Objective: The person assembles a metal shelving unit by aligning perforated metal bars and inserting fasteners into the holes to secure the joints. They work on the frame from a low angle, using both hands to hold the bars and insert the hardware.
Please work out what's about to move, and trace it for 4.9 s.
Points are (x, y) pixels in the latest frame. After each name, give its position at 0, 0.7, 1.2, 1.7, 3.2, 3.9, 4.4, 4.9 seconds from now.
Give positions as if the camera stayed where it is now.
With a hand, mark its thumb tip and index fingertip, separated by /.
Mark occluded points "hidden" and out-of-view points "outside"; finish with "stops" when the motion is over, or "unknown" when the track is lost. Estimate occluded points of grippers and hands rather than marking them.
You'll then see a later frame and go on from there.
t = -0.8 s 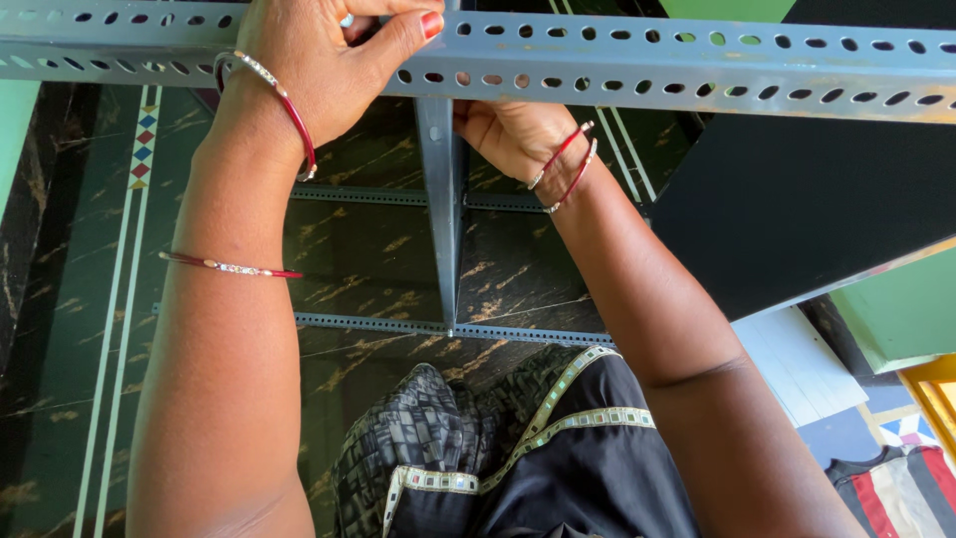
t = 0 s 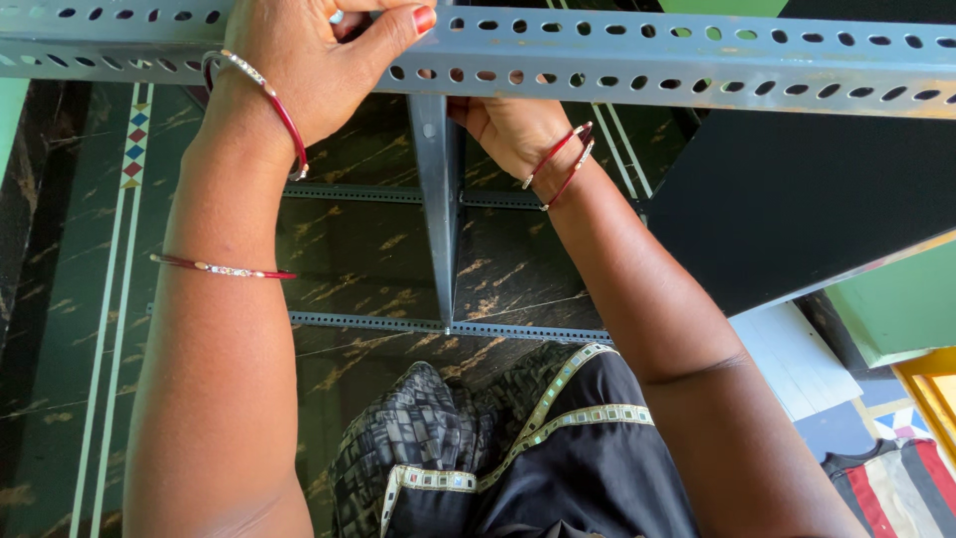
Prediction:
left hand: (426, 24)/(411, 14) (489, 15)/outside (462, 21)/outside (434, 22)/(435, 16) (386, 36)/(418, 21) (395, 29)/(404, 25) (395, 30)/(405, 34) (448, 28)/(411, 3)
right hand: (459, 58)/(445, 50) (494, 70)/(490, 40) (481, 70)/(473, 44) (457, 64)/(446, 55) (455, 70)/(445, 65) (459, 60)/(448, 48) (459, 58)/(451, 46) (457, 70)/(449, 58)

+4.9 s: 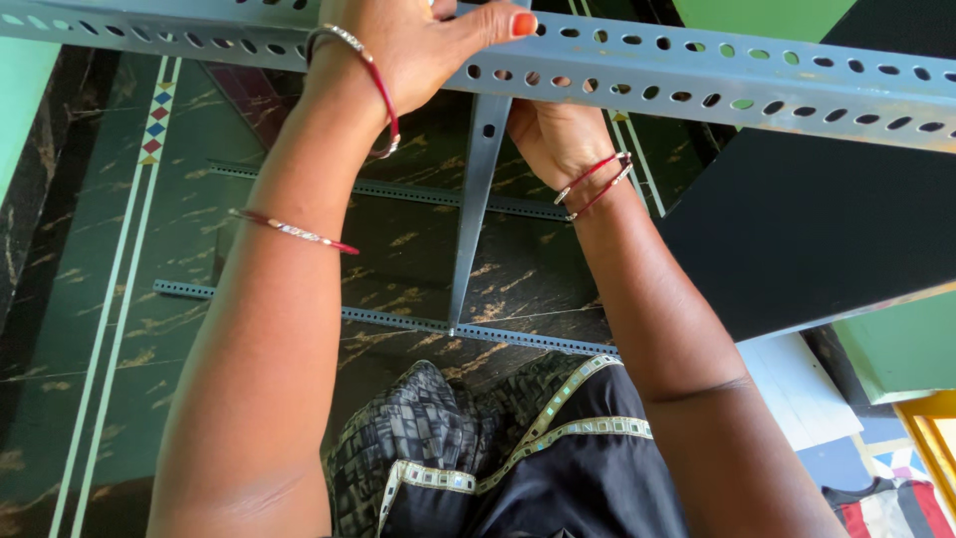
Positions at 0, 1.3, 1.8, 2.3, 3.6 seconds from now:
left hand: (527, 21)/outside (524, 5)/(516, 15) (513, 4)/(508, 5) outside outside
right hand: (522, 65)/(515, 53) (518, 63)/(512, 58) (520, 62)/(514, 55) (521, 59)/(516, 52) (541, 72)/(533, 64)

